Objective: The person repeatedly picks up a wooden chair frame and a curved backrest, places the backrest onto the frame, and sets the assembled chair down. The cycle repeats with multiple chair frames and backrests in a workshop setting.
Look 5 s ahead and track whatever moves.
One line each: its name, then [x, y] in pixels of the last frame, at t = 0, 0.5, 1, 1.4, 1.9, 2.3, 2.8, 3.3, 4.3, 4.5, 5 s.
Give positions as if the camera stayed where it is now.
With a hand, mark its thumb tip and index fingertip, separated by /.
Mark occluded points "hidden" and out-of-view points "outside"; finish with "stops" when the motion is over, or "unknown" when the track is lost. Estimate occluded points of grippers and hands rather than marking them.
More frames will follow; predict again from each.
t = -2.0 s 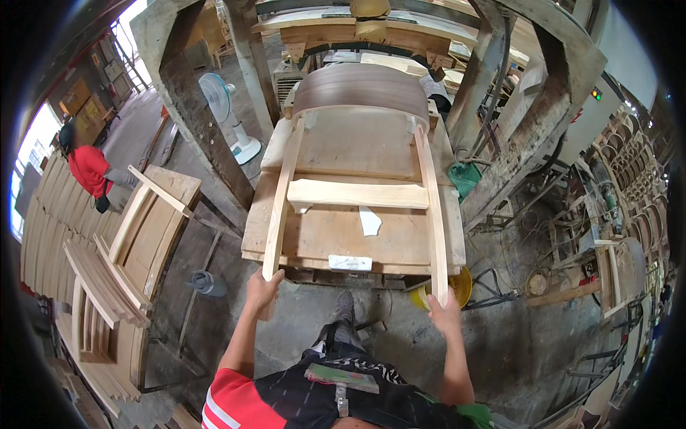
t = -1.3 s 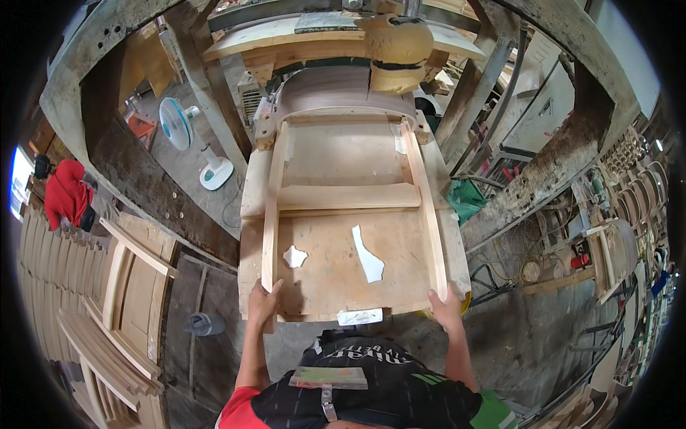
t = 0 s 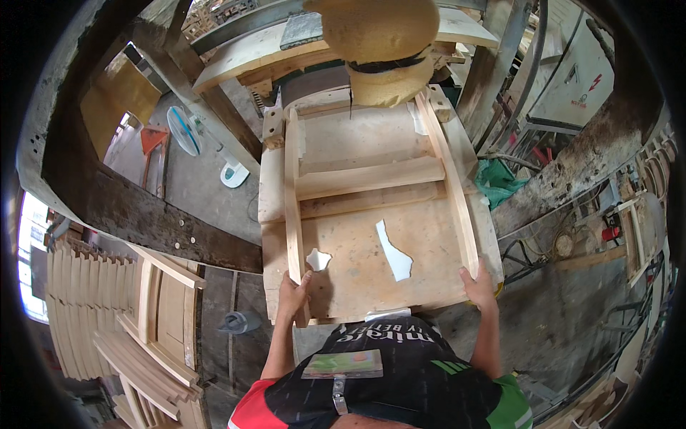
wooden chair frame with curved backrest: [369, 169] [369, 169] [370, 169] [370, 169] [372, 169] [370, 171] [373, 170] [373, 169] [366, 170] [363, 173] [362, 190]
left hand: [310, 272]/[301, 271] [308, 273]/[300, 273] [307, 274]/[299, 275] [306, 274]/[298, 275] [308, 274]/[298, 274] [309, 273]/[301, 272] [307, 273]/[300, 272] [287, 270]/[307, 287] [294, 268]/[311, 285] [294, 268]/[311, 283] [286, 288]/[304, 301]
right hand: [463, 269]/[471, 257] [462, 270]/[471, 258] [464, 271]/[472, 259] [465, 270]/[473, 259] [465, 269]/[474, 259] [461, 270]/[472, 261] [457, 271]/[466, 261] [466, 260]/[462, 269] [469, 254]/[461, 264] [469, 253]/[461, 261] [470, 275]/[461, 281]

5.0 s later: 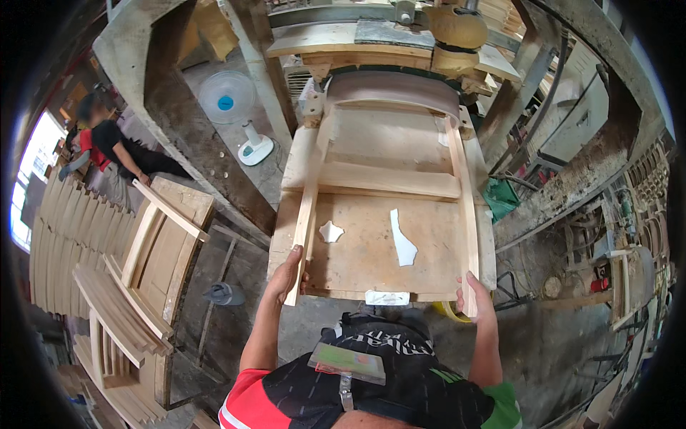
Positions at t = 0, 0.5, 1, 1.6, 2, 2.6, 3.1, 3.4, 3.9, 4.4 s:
wooden chair frame with curved backrest: [390, 173] [384, 179] [390, 214] [401, 235] [407, 244] [490, 314] [527, 390] [530, 411] [541, 413] hidden
left hand: [298, 246]/[310, 265] [293, 262]/[306, 281] [296, 336]/[302, 344] [332, 221]/[328, 221] [316, 231]/[313, 232] [397, 296]/[388, 289] [521, 377]/[525, 356] [530, 398]/[539, 377] [552, 388]/[560, 374] unknown
right hand: [470, 272]/[459, 279] [475, 289]/[465, 296] [452, 350]/[450, 352] [439, 321]/[448, 322] [457, 335]/[466, 329] [487, 408]/[499, 404] [481, 428]/[480, 427] outside outside outside

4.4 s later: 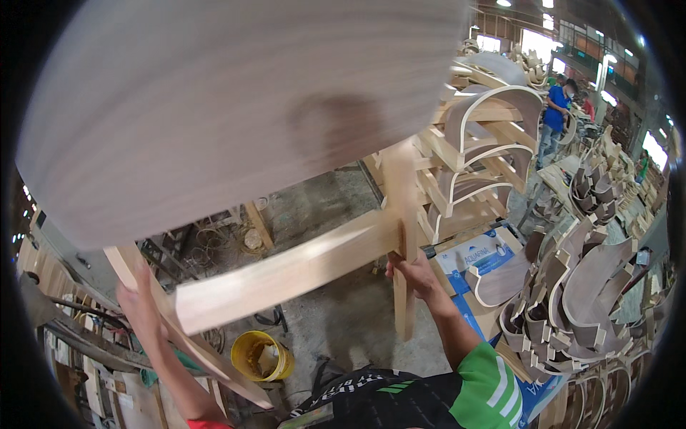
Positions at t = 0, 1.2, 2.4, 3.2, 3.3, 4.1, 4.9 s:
wooden chair frame with curved backrest: [279, 231] [403, 102] [532, 110] [503, 112] [503, 112] [472, 80] [474, 85]
left hand: [138, 263]/[136, 258] [331, 33]/[340, 38] [521, 67]/[514, 68] [490, 77]/[474, 80] [490, 77]/[474, 79] [430, 22]/[421, 18] [318, 347]/[316, 354]
right hand: [388, 256]/[388, 253] [592, 336]/[619, 284] [601, 66]/[612, 71] [540, 39]/[545, 47] [540, 38]/[545, 46] [492, 24]/[498, 34] [434, 283]/[438, 279]

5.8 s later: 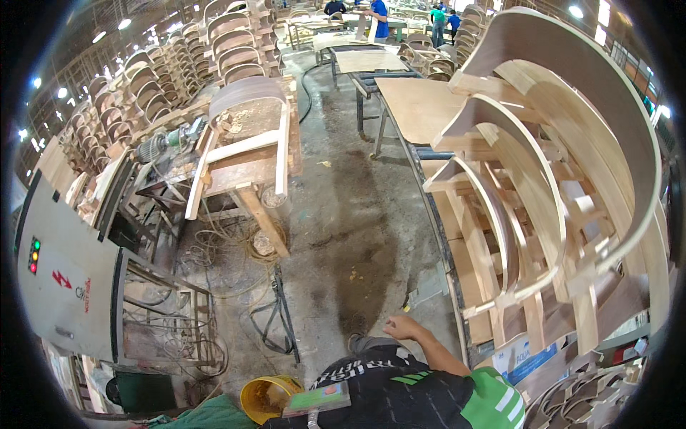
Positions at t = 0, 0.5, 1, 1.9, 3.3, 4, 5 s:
large brown cardboard sheet: [420, 105] [420, 105] [420, 105] [424, 83] [355, 93] [382, 156] [386, 273]
left hand: [315, 376]/[316, 386] [306, 281]/[309, 284] [306, 248]/[300, 256] [313, 198]/[313, 207] [358, 157]/[346, 157] [372, 213]/[358, 217] [343, 305]/[342, 308]
right hand: [381, 330]/[385, 324] [367, 244]/[368, 244] [383, 192]/[383, 198] [417, 144]/[412, 148] [362, 214]/[365, 215] [367, 261]/[370, 263] [612, 322]/[620, 317]

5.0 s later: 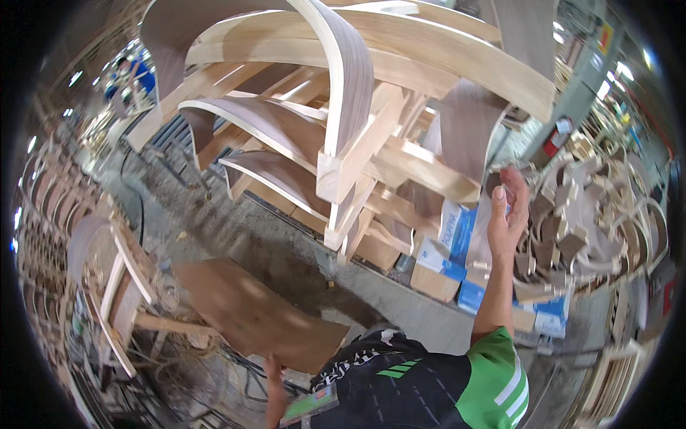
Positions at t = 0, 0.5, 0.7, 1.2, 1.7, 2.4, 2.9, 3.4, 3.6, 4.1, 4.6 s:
wooden chair frame with curved backrest: [450, 48] [436, 39] [434, 36] [433, 34] [431, 35] [410, 35] [415, 36] [420, 36] [420, 45] [430, 47] [439, 38]
large brown cardboard sheet: [257, 316] [282, 303] [280, 305] [286, 311] [311, 333] [322, 355] [329, 388] [335, 384] [334, 378] [339, 379] [349, 385]
stack of wooden chair frames: [348, 139] [353, 136] [349, 129] [348, 114] [340, 109] [325, 98] [324, 91] [326, 94] [328, 95] [339, 90] [336, 90]
left hand: [273, 347]/[276, 348] [322, 330]/[323, 333] [328, 321]/[327, 323] [331, 307]/[330, 312] [340, 322]/[339, 325] [305, 349]/[300, 349] [354, 379]/[348, 378] [358, 375]/[353, 373] [361, 373]/[356, 371] [366, 376]/[361, 374] [371, 380]/[365, 380]
right hand: [495, 188]/[502, 173] [462, 154]/[463, 130] [468, 152]/[466, 128] [467, 147]/[467, 124] [450, 141]/[455, 115] [402, 126]/[403, 104] [397, 125]/[404, 103] [392, 121]/[404, 106] [390, 121]/[399, 108] [391, 128]/[401, 109] [387, 130]/[396, 117]

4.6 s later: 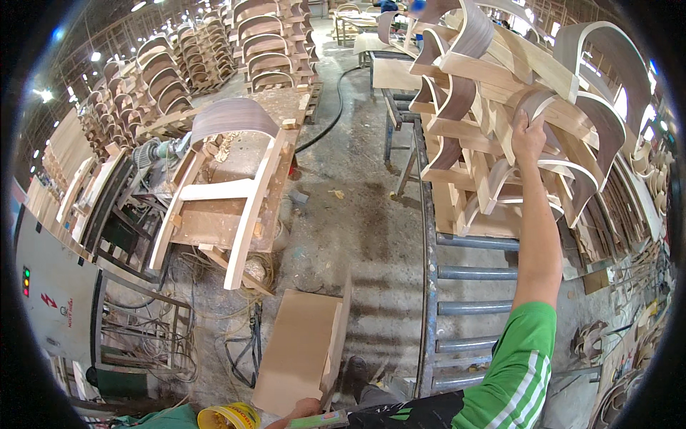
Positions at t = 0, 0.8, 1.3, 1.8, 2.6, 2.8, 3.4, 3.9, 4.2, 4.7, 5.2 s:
large brown cardboard sheet: [311, 349] [296, 369] [304, 399] outside outside outside outside outside outside [497, 389] [426, 268]
stack of wooden chair frames: [509, 129] [508, 146] [508, 146] [508, 146] [508, 146] [508, 146] [508, 146] [508, 146] [508, 146] [508, 146] hidden
left hand: [324, 413]/[320, 409] [322, 414]/[319, 411] outside outside outside outside outside outside outside outside outside
right hand: [522, 109]/[533, 112] [443, 248]/[464, 236] [318, 383]/[317, 393] [299, 420]/[301, 425] outside outside outside outside outside outside [430, 374]/[432, 363]

